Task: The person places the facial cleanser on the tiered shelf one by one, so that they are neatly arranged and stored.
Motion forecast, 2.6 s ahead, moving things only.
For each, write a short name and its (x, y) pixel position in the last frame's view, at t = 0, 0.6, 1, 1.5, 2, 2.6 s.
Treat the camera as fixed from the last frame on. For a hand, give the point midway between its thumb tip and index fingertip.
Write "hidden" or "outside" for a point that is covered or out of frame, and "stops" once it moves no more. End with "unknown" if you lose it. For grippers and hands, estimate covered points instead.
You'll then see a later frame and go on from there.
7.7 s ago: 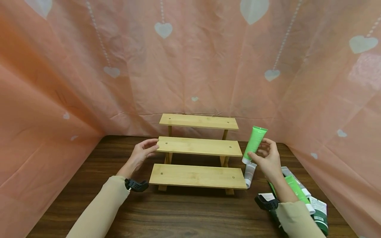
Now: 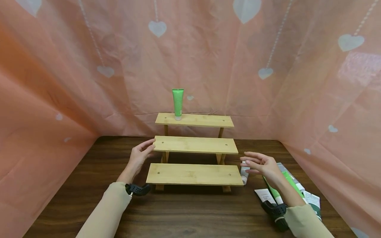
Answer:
light green cleanser tube: (275, 192) (275, 192) (275, 192) (275, 192) (268, 186) (267, 185)
right hand: (248, 157) (270, 170) (281, 177) (283, 181) (276, 185) (274, 189)

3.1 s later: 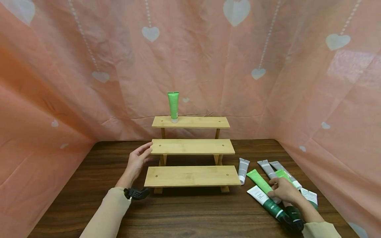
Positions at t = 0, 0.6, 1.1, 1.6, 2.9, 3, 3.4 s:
light green cleanser tube: (263, 184) (263, 178) (258, 177) (260, 171) (259, 158) (259, 156) (256, 151)
right hand: (272, 189) (271, 182) (266, 179) (271, 176) (263, 163) (262, 161) (259, 155)

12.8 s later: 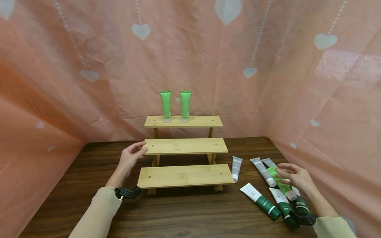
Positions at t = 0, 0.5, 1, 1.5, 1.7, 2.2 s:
right hand: (279, 168) (286, 174) (285, 178) (282, 180) (282, 181) (283, 176)

